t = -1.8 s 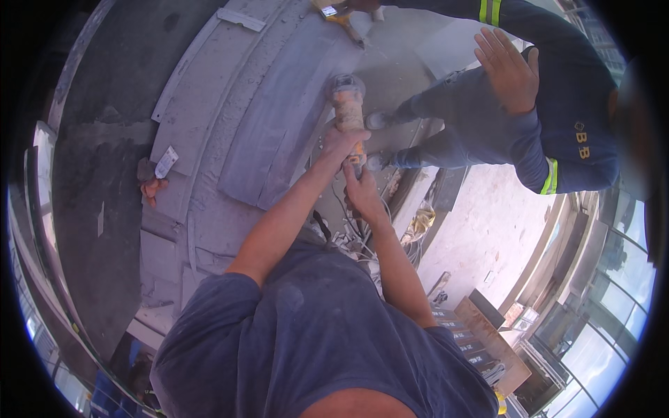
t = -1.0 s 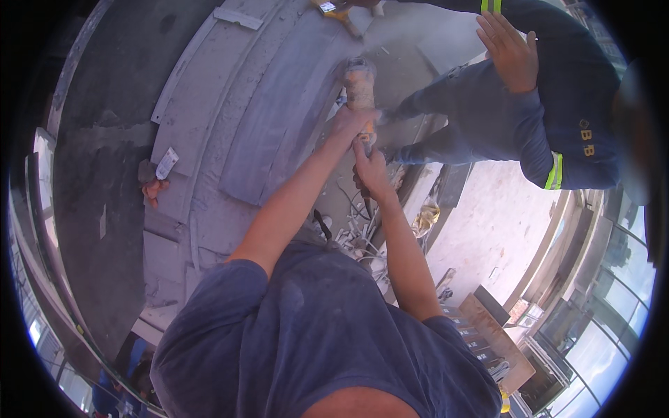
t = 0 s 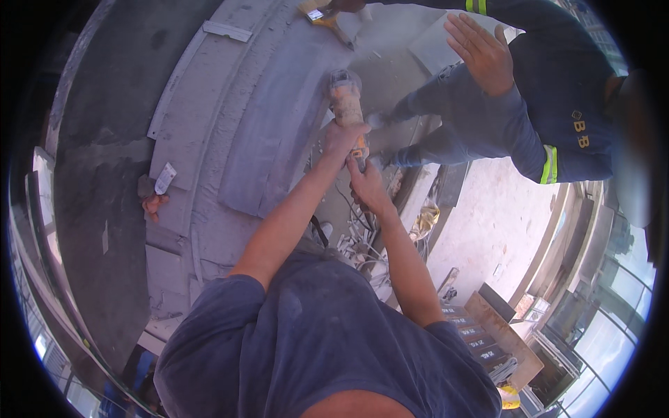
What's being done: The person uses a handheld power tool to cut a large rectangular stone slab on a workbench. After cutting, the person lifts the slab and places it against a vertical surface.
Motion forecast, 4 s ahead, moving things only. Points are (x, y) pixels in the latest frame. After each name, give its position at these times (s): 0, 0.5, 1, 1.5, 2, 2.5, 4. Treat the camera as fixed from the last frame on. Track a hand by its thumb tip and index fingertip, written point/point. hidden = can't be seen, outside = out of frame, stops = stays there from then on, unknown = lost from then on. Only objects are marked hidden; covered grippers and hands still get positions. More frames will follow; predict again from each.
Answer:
dusty orange angle grinder: (349, 113) (356, 105) (352, 112) (349, 125) (349, 117) (355, 106) (360, 88)
left hand: (368, 127)/(359, 123) (372, 116)/(361, 112) (370, 123)/(361, 120) (369, 138)/(358, 135) (372, 129)/(357, 126) (377, 117)/(365, 114) (381, 100)/(370, 97)
right hand: (348, 157)/(353, 169) (353, 144)/(355, 158) (353, 156)/(359, 164) (357, 172)/(361, 178) (360, 164)/(364, 172) (364, 150)/(368, 160) (364, 129)/(369, 142)

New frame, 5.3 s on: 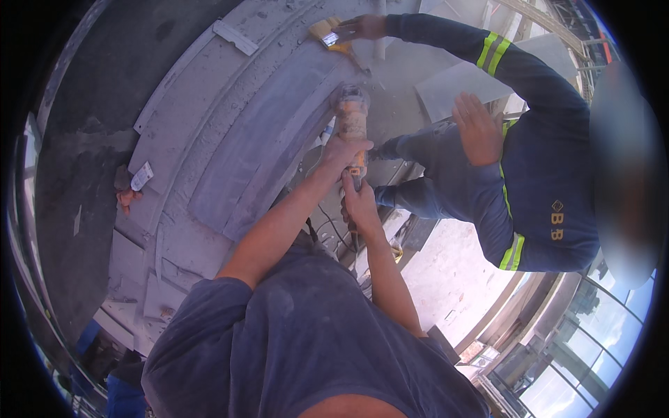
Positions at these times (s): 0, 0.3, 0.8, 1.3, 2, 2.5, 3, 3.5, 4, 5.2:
dusty orange angle grinder: (353, 129) (359, 122) (350, 135) (348, 133) (359, 123) (362, 119) (367, 112) (368, 108) (360, 119) (364, 115)
left hand: (369, 144)/(359, 142) (374, 136)/(364, 135) (368, 151)/(359, 147) (366, 151)/(357, 147) (375, 139)/(366, 136) (379, 134)/(369, 131) (381, 127)/(371, 126) (383, 123)/(373, 122) (377, 135)/(368, 131) (378, 130)/(369, 125)
right hand: (344, 175)/(345, 185) (347, 165)/(348, 177) (344, 184)/(344, 195) (344, 179)/(342, 193) (351, 165)/(350, 178) (355, 160)/(353, 174) (358, 152)/(356, 167) (360, 144)/(358, 162) (354, 160)/(354, 172) (358, 154)/(357, 168)

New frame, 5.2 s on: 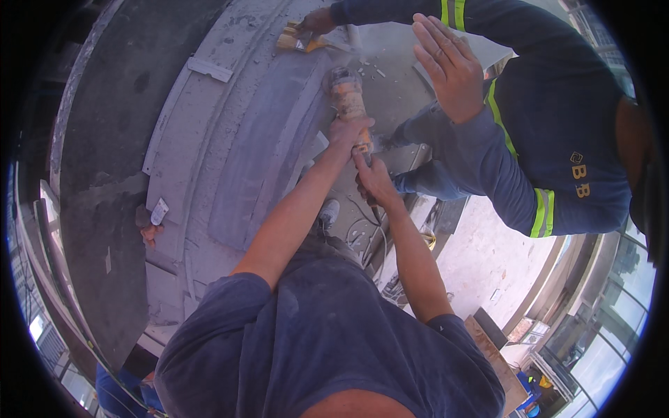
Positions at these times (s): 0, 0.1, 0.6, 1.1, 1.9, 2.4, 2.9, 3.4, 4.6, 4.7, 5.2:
dusty orange angle grinder: (352, 110) (351, 109) (353, 106) (351, 105) (349, 127) (350, 118) (352, 113) (353, 102) (346, 128) (346, 127) (348, 115)
left hand: (371, 121)/(362, 117) (370, 120)/(361, 117) (371, 116)/(362, 115) (369, 115)/(360, 113) (370, 137)/(362, 134) (371, 128)/(363, 126) (373, 124)/(364, 122) (371, 110)/(362, 111) (366, 140)/(358, 138) (366, 139)/(358, 137) (368, 125)/(360, 123)
right hand: (353, 151)/(358, 164) (353, 149)/(357, 163) (353, 147)/(356, 160) (352, 146)/(356, 160) (354, 171)/(360, 182) (355, 161)/(361, 173) (357, 155)/(363, 168) (354, 142)/(360, 154) (351, 173)/(356, 186) (351, 172)/(356, 185) (351, 157)/(357, 170)

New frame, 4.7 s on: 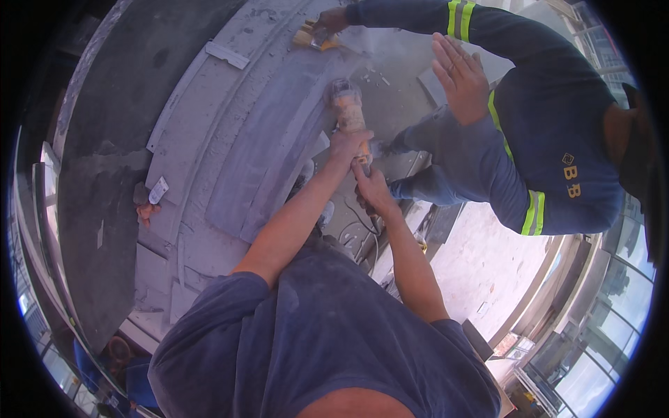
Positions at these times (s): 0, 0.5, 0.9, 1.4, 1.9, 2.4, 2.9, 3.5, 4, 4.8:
dusty orange angle grinder: (351, 120) (355, 109) (358, 104) (343, 138) (346, 136) (347, 132) (349, 122) (355, 108) (336, 149) (338, 146)
left hand: (370, 133)/(362, 131) (372, 121)/(364, 119) (374, 115)/(366, 112) (362, 151)/(355, 148) (364, 147)/(355, 142) (364, 144)/(356, 140) (367, 135)/(360, 132) (370, 120)/(365, 118) (355, 162)/(348, 159) (356, 158)/(348, 155)
right hand: (354, 162)/(357, 176) (355, 148)/(359, 162) (358, 144)/(361, 159) (346, 184)/(350, 193) (348, 178)/(352, 190) (349, 174)/(353, 185) (349, 164)/(354, 176) (352, 147)/(354, 161) (339, 195)/(344, 203) (342, 190)/(346, 200)

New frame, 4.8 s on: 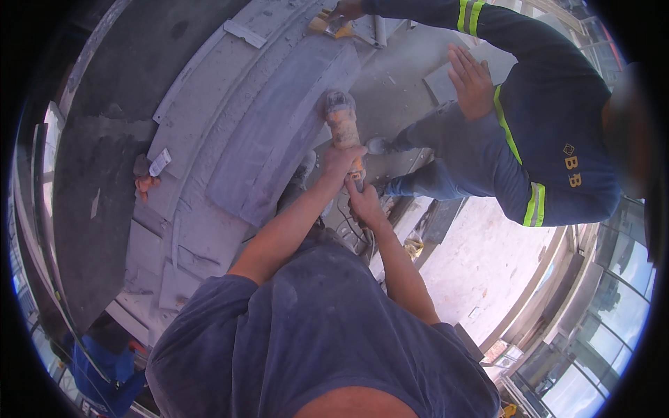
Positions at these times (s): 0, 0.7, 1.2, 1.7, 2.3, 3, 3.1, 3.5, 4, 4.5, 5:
dusty orange angle grinder: (346, 135) (350, 128) (355, 120) (355, 101) (354, 131) (344, 136) (344, 136) (349, 130) (355, 104) (353, 131) (333, 154)
left hand: (363, 148)/(355, 145) (369, 141)/(361, 137) (372, 132)/(364, 128) (374, 114)/(366, 112) (373, 147)/(365, 142) (360, 150)/(352, 146) (362, 148)/(354, 144) (366, 143)/(359, 137) (371, 117)/(364, 114) (373, 145)/(366, 140) (354, 166)/(346, 161)
right hand: (347, 178)/(350, 189) (353, 171)/(358, 182) (355, 161)/(359, 175) (357, 140)/(361, 156) (357, 178)/(356, 189) (345, 178)/(346, 191) (347, 176)/(349, 190) (353, 170)/(356, 186) (356, 139)/(358, 158) (357, 177)/(359, 189) (345, 196)/(348, 208)

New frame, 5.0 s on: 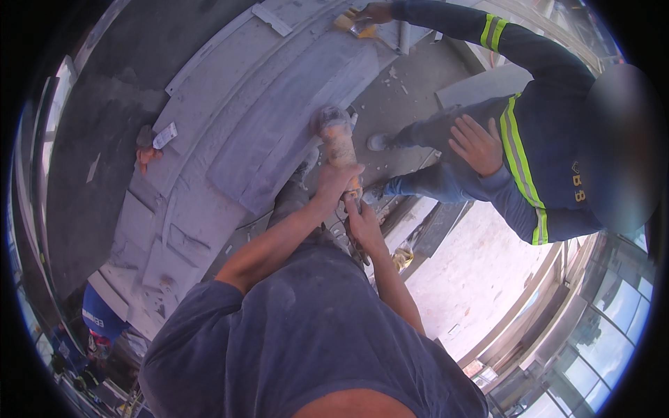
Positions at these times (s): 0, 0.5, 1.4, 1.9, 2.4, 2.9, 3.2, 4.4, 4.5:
dusty orange angle grinder: (341, 153) (364, 128) (367, 111) (365, 111) (371, 101) (367, 111) (375, 104) (371, 109) (367, 114)
left hand: (360, 167)/(352, 161) (381, 146)/(371, 136) (386, 124)/(372, 118) (382, 122)/(368, 118) (389, 113)/(378, 111) (385, 122)/(375, 120) (390, 115)/(381, 114) (389, 116)/(380, 114) (385, 120)/(376, 119)
right hand: (347, 196)/(348, 209) (363, 191)/(368, 187) (370, 172)/(376, 165) (370, 170)/(377, 164) (371, 161)/(377, 158) (372, 173)/(376, 169) (372, 167)/(376, 165) (376, 171)/(380, 168) (376, 176)/(380, 171)

